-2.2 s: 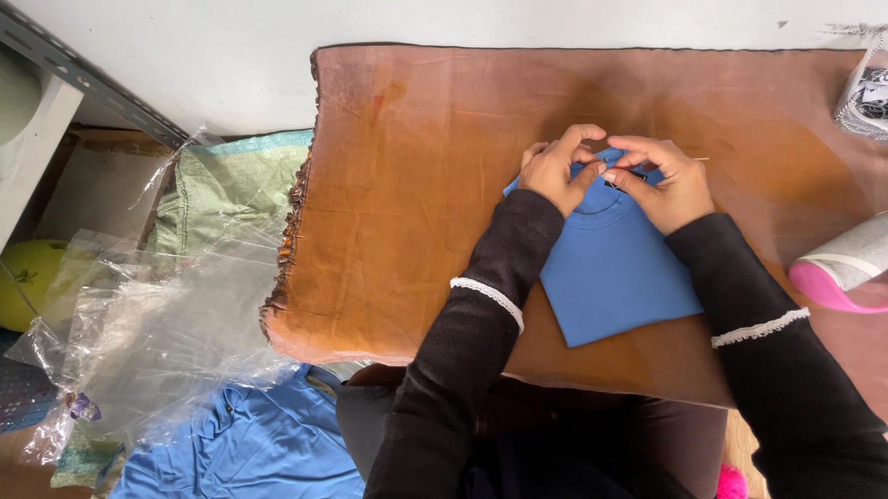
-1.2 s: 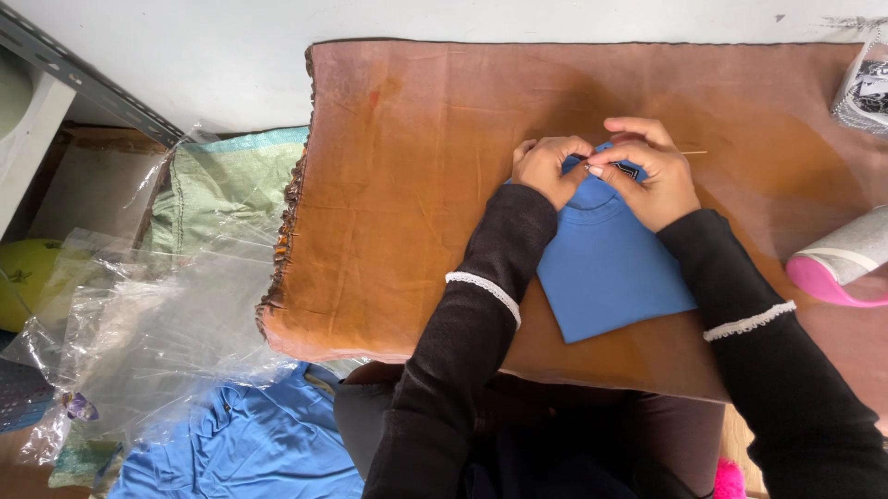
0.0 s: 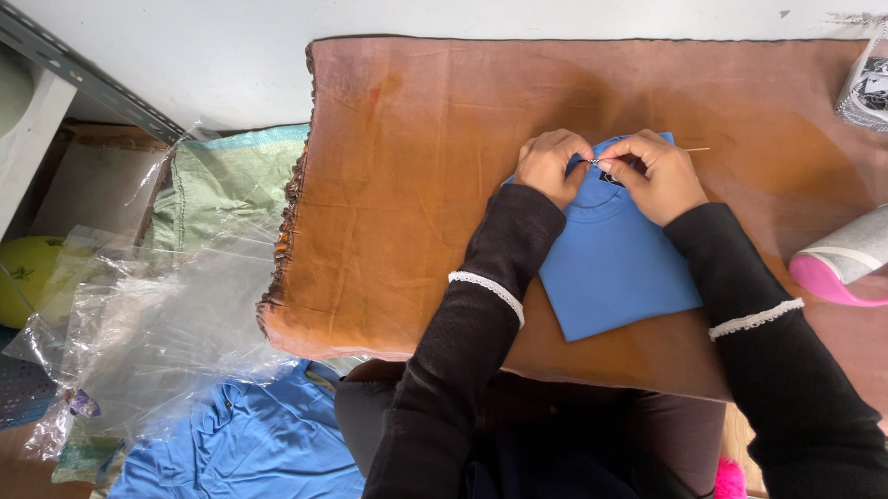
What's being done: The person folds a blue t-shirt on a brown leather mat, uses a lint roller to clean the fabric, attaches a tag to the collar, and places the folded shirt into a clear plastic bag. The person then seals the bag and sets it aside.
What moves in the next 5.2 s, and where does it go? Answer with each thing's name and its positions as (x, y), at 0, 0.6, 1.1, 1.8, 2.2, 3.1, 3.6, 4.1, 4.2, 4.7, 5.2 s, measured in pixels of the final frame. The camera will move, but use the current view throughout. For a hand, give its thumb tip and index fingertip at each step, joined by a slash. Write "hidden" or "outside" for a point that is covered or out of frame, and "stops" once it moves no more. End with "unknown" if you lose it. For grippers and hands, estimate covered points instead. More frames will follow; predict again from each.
right hand: (599, 162)/(601, 159) (595, 168)/(596, 152) (596, 174)/(596, 164) (605, 171)/(601, 161) (599, 171)/(609, 142) (602, 164)/(606, 148) (602, 165)/(608, 147) (601, 163)/(607, 152) (604, 164)/(606, 157) stops

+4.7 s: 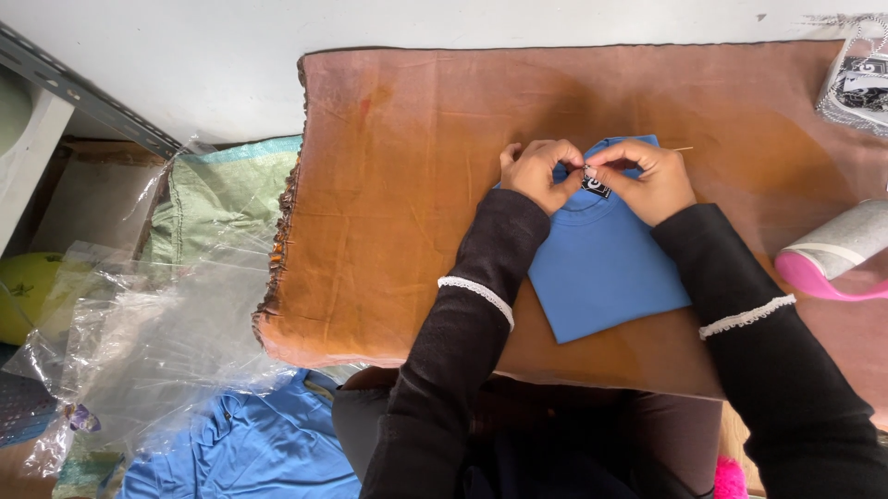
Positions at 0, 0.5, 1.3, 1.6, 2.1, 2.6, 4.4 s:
left hand: (584, 174)/(577, 169) (582, 169)/(576, 167) (576, 169)/(567, 163) (580, 176)/(570, 160) (572, 172)/(563, 162) (569, 172)/(559, 163) (265, 388)/(207, 387)
right hand: (587, 170)/(588, 160) (587, 167)/(586, 160) (577, 173)/(577, 161) (578, 173)/(579, 159) (596, 174)/(599, 157) (585, 179)/(587, 174) (433, 415)/(406, 363)

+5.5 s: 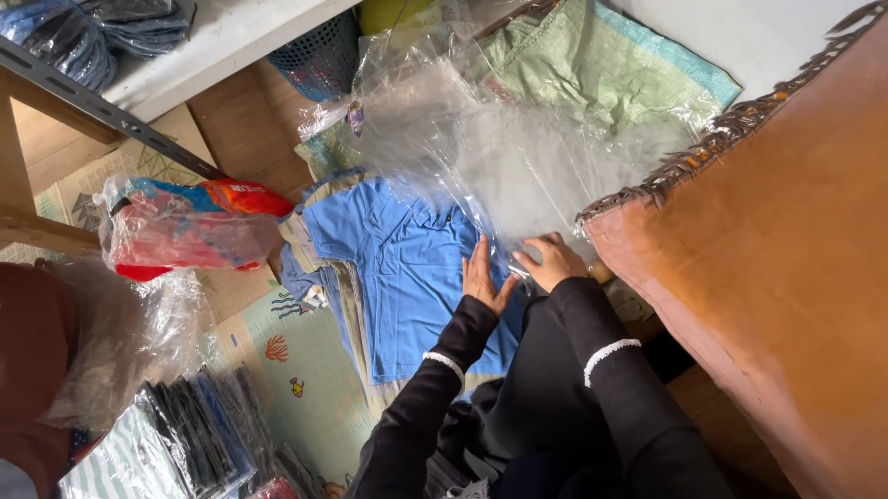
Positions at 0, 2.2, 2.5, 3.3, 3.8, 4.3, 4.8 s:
clear plastic bag: (534, 229) (808, 415) (812, 406) outside outside outside (880, 249)
left hand: (520, 278)/(484, 240) (878, 391)/outside (878, 391)/outside (844, 309)/outside (882, 361)/(876, 309) outside outside

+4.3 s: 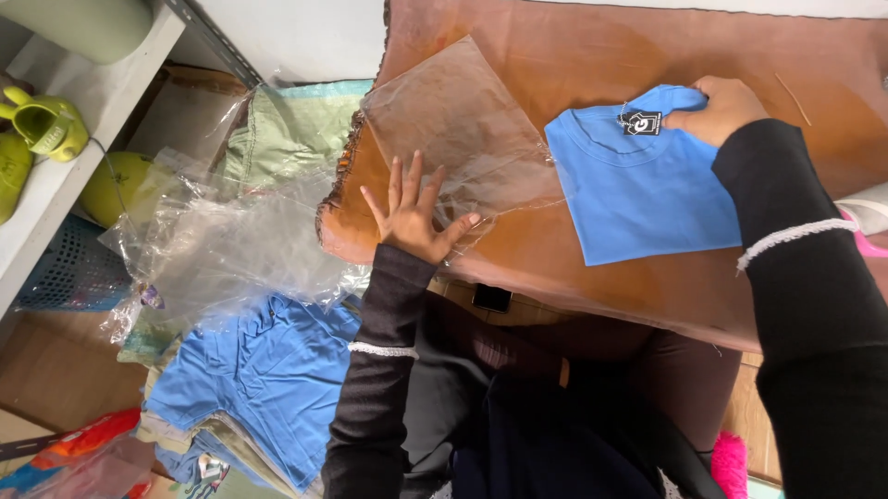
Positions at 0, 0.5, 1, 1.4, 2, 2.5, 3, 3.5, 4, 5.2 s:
folded blue t-shirt: (645, 180) (693, 82) (664, 237) (663, 242) (680, 236) (745, 202) (705, 195) (692, 214) stops
black hang tag: (641, 123) (648, 111) (644, 179) (640, 229) (634, 315) (697, 297) stops
clear plastic bag: (461, 139) (455, 149) (455, 149) (455, 149) (455, 149) (446, 125) (462, 150) (471, 202) (482, 145) (466, 149)
left hand: (476, 218)/(443, 169) (515, 178)/(594, 160) (610, 269)/(616, 240) (601, 288)/(597, 242) (635, 329)/(654, 283) (529, 151)/(532, 137) (369, 177)/(355, 176) (369, 266)/(367, 251) (443, 206)/(449, 178) (475, 195)/(460, 156)
right hand: (666, 122)/(684, 105) (758, 76)/(739, 81) (730, 277)/(761, 241) (717, 270)/(757, 215) (681, 284)/(678, 243) (766, 239)/(763, 215) (687, 232)/(735, 159) (493, 236)/(485, 204) (498, 258)/(490, 227) (518, 241)/(513, 229)

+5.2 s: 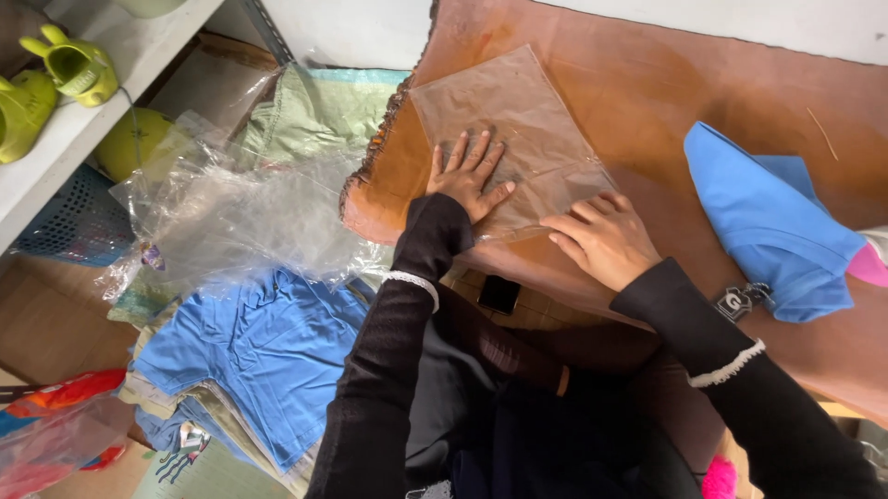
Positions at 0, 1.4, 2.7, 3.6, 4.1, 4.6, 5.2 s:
folded blue t-shirt: (770, 222) (768, 180) (768, 218) (677, 278) (707, 288) (886, 343) (685, 285)
black hang tag: (733, 302) (733, 302) (733, 302) (681, 386) (697, 390) (793, 472) (686, 385)
clear plastic bag: (511, 141) (535, 139) (536, 139) (562, 138) (583, 164) (585, 190) (620, 188)
left hand: (515, 187)/(503, 148) (534, 176)/(518, 136) (525, 207)/(563, 190) (567, 227)/(587, 193) (576, 257)/(600, 209) (564, 252)/(626, 224) (586, 256)/(634, 221)
right hand: (555, 236)/(552, 224) (716, 202)/(734, 163) (736, 236)/(824, 157) (692, 324)/(644, 258) (716, 330)/(674, 266) (869, 395)/(855, 322) (701, 339)/(667, 293)

